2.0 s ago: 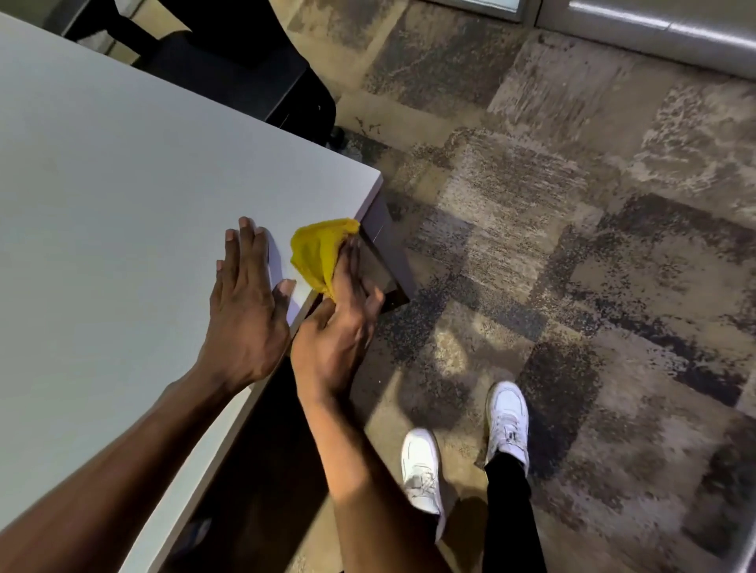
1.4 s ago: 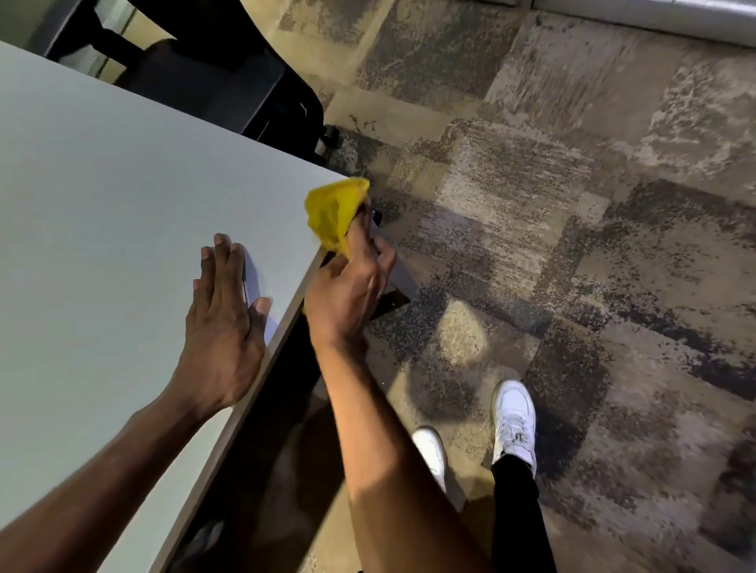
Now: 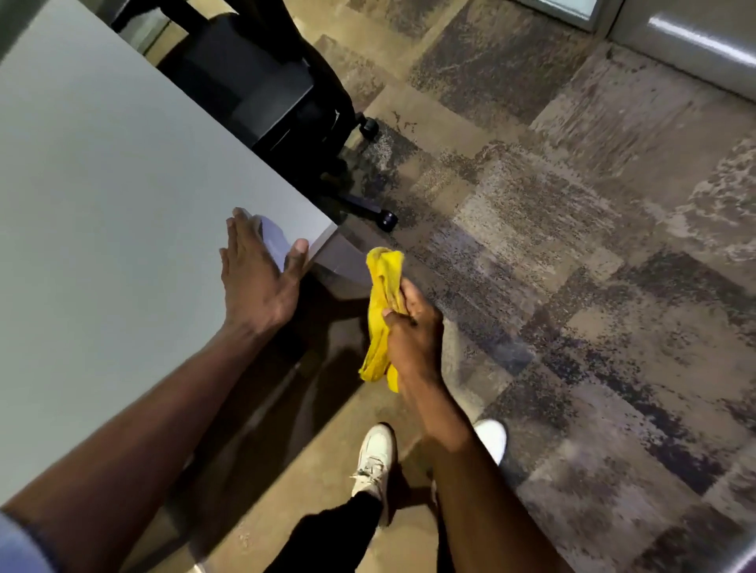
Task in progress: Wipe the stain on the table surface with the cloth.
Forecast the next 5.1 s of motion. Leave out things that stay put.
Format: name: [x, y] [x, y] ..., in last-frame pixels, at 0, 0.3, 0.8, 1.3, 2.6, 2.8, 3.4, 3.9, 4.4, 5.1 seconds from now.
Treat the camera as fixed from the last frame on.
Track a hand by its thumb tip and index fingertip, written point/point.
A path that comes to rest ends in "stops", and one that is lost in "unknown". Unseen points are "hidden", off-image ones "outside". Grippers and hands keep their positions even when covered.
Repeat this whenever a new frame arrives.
yellow cloth: [380, 310] [402, 291] [401, 236] [336, 224] [339, 232] [307, 199] [295, 189] [297, 193] [332, 228] [241, 143]
left hand: [302, 239]/[254, 214] [303, 235]/[258, 207] [315, 220]/[251, 197] [322, 218]/[261, 192] [316, 219]/[258, 194] [318, 219]/[258, 194] [318, 218]/[257, 194] [319, 219]/[256, 193] [314, 214]/[253, 200] [304, 224]/[248, 200]
right hand: [385, 320]/[390, 282] [410, 303]/[406, 252] [412, 240]/[394, 191] [371, 236]/[333, 204] [364, 233]/[340, 207] [337, 202]/[309, 180] [325, 191]/[295, 172] [324, 189]/[298, 171] [354, 223]/[334, 201] [261, 136]/[232, 124]

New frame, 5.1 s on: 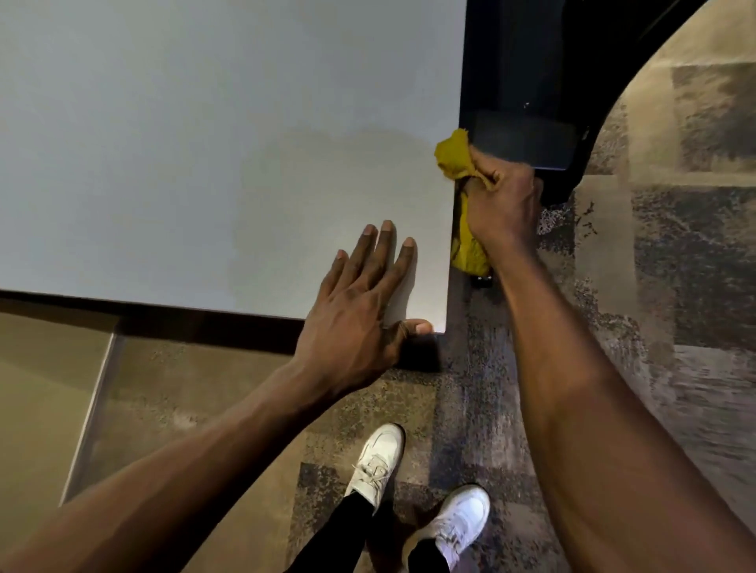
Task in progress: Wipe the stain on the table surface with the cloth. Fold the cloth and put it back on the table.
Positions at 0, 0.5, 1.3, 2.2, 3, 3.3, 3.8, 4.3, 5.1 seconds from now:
yellow cloth: [457, 165] [432, 248] [417, 278] [332, 303] [292, 287] [333, 245] [187, 295] [33, 295] outside
left hand: [426, 315]/[407, 237] [352, 319]/[313, 239] [315, 307]/[278, 236] [234, 330]/[204, 247] [168, 320]/[137, 242] [167, 329]/[136, 242] [156, 336]/[156, 237] outside outside
right hand: [478, 179]/[469, 142] [463, 267]/[441, 228] [440, 309]/[426, 263] [353, 343]/[342, 292] [299, 333]/[301, 281] [326, 284]/[347, 235] [221, 319]/[189, 273] [78, 283]/[112, 231] outside

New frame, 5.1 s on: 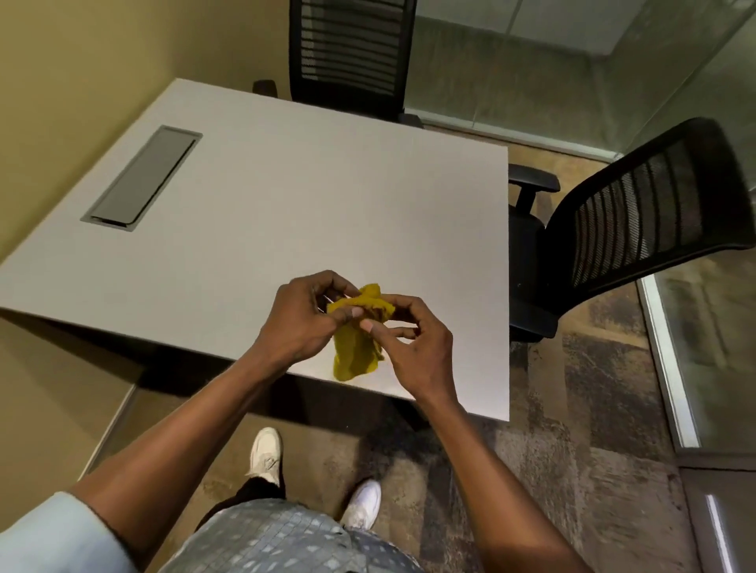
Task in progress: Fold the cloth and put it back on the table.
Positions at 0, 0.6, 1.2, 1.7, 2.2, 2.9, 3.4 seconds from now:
yellow cloth: [356, 336] [252, 263] [223, 204] [205, 196] [140, 193] [177, 193] [185, 195]
left hand: [361, 307]/[359, 295] [242, 273]/[237, 246] [196, 175]/[182, 176] [177, 181]/[167, 172] [123, 167]/[107, 170] [164, 166]/[160, 164] [166, 223]/[179, 179]
right hand: [369, 320]/[384, 301] [270, 234]/[273, 229] [281, 182]/[277, 177] [268, 187]/[250, 176] [186, 188]/[179, 178] [214, 176]/[212, 174] [179, 214]/[202, 174]

